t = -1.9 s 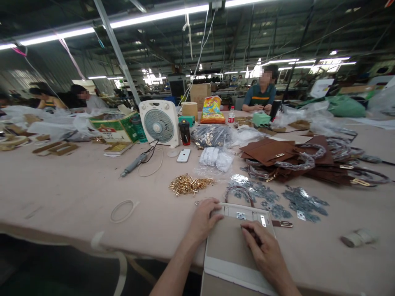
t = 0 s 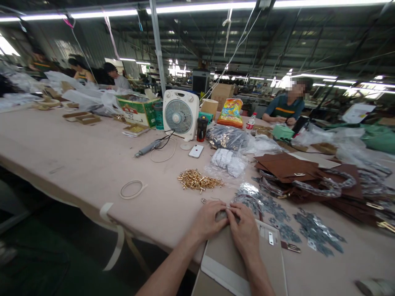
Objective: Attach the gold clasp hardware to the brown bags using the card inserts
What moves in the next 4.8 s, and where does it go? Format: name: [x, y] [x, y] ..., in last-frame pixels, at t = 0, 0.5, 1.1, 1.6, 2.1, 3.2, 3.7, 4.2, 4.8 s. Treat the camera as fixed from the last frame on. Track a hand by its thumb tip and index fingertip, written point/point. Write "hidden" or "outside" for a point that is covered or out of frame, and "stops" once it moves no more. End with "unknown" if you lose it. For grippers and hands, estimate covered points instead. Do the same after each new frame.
bag panel with beige card backing and brown straps: [236, 261] [236, 260] [236, 260] [240, 258] [247, 250] [247, 264] [243, 262] stops
tape-wrapped pressing tool: [374, 288] [374, 288] [374, 288] [374, 288] [374, 288] [344, 266] [340, 262] [287, 224] [283, 224]
left hand: [229, 220]/[231, 211] [227, 221]/[230, 211] [224, 220]/[231, 211] [225, 224]/[230, 207] [229, 218]/[230, 205] [280, 268]/[289, 254] [281, 260]/[283, 253] [278, 258]/[282, 251] [279, 258]/[281, 250]
right hand: [230, 210]/[227, 210] [229, 210]/[227, 211] [230, 214]/[226, 211] [244, 216]/[243, 209] [349, 261]/[358, 255] [351, 275]/[354, 263] [358, 250]/[340, 238] [299, 206]/[291, 210] [292, 205]/[286, 212]

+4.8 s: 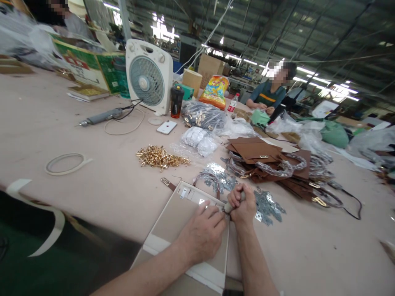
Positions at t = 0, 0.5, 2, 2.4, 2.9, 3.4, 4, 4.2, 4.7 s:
tape-wrapped pressing tool: [235, 202] [231, 205] [237, 221] [232, 223] [228, 205] [235, 209] [228, 211] [227, 210] [239, 215]
left hand: [223, 233]/[227, 226] [223, 231]/[223, 230] [228, 225]/[227, 206] [227, 224]/[226, 206] [227, 224]/[225, 207] [227, 225]/[225, 205] [227, 226]/[224, 206] [228, 225]/[225, 206] [226, 224]/[226, 197]
right hand: [246, 184]/[239, 191] [238, 189]/[233, 197] [256, 217]/[244, 223] [242, 221]/[231, 226] [236, 191]/[229, 202] [247, 193]/[239, 204] [239, 192]/[235, 208] [246, 195]/[241, 210] [255, 200]/[249, 209]

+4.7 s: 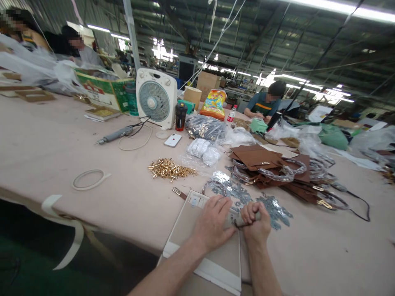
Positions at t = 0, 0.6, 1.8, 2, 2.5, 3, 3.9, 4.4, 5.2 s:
bag panel with beige card backing and brown straps: [205, 244] [216, 246] [210, 245] [212, 243] [210, 244] [209, 243] [211, 245] stops
tape-wrapped pressing tool: [248, 219] [252, 217] [226, 197] [225, 198] [223, 199] [221, 205] [228, 207] [224, 213] [215, 204]
left hand: [237, 228]/[235, 202] [213, 213]/[218, 208] [210, 213]/[214, 207] [210, 213]/[214, 207] [210, 212]/[214, 207] [210, 213]/[214, 208] [220, 222]/[217, 199] [220, 221]/[217, 200] [218, 216]/[215, 202]
right hand: [262, 203]/[256, 212] [264, 203]/[257, 211] [238, 178]/[232, 187] [236, 179]/[231, 188] [232, 181]/[228, 192] [230, 191]/[226, 200] [238, 196]/[232, 203] [237, 205]/[229, 215] [224, 191]/[219, 204]

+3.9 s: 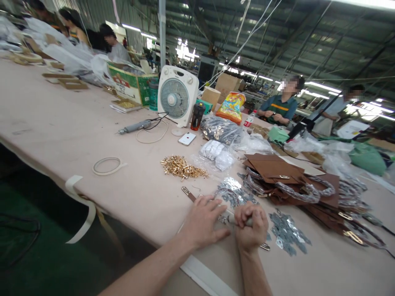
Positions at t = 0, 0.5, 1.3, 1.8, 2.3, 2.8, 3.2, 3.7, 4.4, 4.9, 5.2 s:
tape-wrapped pressing tool: [242, 220] [238, 226] [227, 214] [227, 212] [229, 211] [224, 213] [230, 218] [231, 212] [236, 213] stops
right hand: [255, 210]/[247, 217] [254, 221]/[243, 230] [240, 202]/[232, 215] [240, 196]/[234, 207] [241, 194]/[235, 205] [234, 202]/[229, 214] [243, 207]/[236, 218] [244, 195]/[237, 206] [244, 196]/[238, 208] unknown

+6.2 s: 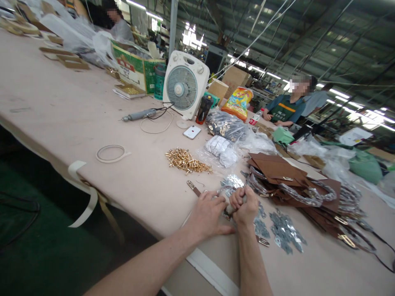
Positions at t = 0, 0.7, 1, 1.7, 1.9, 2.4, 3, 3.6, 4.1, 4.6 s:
bag panel with beige card backing and brown straps: [220, 252] [218, 253] [217, 253] [217, 254] [217, 253] [217, 253] [213, 246] [207, 244] [206, 243] [205, 240]
tape-wrapped pressing tool: [236, 205] [245, 218] [235, 221] [239, 212] [228, 212] [231, 214] [260, 220] [252, 220] [243, 203] [218, 190]
left hand: [236, 233]/[231, 210] [236, 235]/[230, 210] [232, 232]/[231, 210] [234, 235]/[229, 213] [233, 233]/[229, 213] [233, 232]/[230, 212] [212, 201]/[213, 185] [208, 213]/[208, 206] [209, 208]/[209, 209] [209, 206]/[209, 208]
right hand: [248, 187]/[243, 197] [263, 210]/[255, 219] [249, 216]/[241, 225] [253, 197]/[246, 208] [244, 197]/[240, 210] [245, 198]/[241, 212] [279, 218]/[274, 221] [270, 211]/[265, 216] [258, 187]/[252, 197] [228, 171]/[223, 179]

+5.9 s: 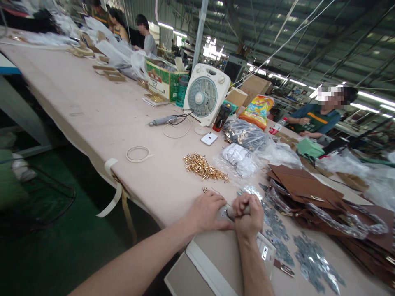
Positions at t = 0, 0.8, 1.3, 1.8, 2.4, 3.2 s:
bag panel with beige card backing and brown straps: [220, 252] [218, 253] [219, 254] [220, 257] [220, 254] [231, 264]
tape-wrapped pressing tool: [237, 211] [226, 215] [235, 212] [228, 210] [245, 217] outside
left hand: [232, 229]/[229, 208] [227, 219]/[229, 210] [235, 233]/[228, 208] [232, 232]/[228, 209] [233, 233]/[229, 205] [223, 194]/[225, 191]
right hand: [250, 198]/[244, 206] [220, 204]/[218, 214] [251, 196]/[244, 207] [244, 190]/[239, 204] [256, 202]/[250, 215] unknown

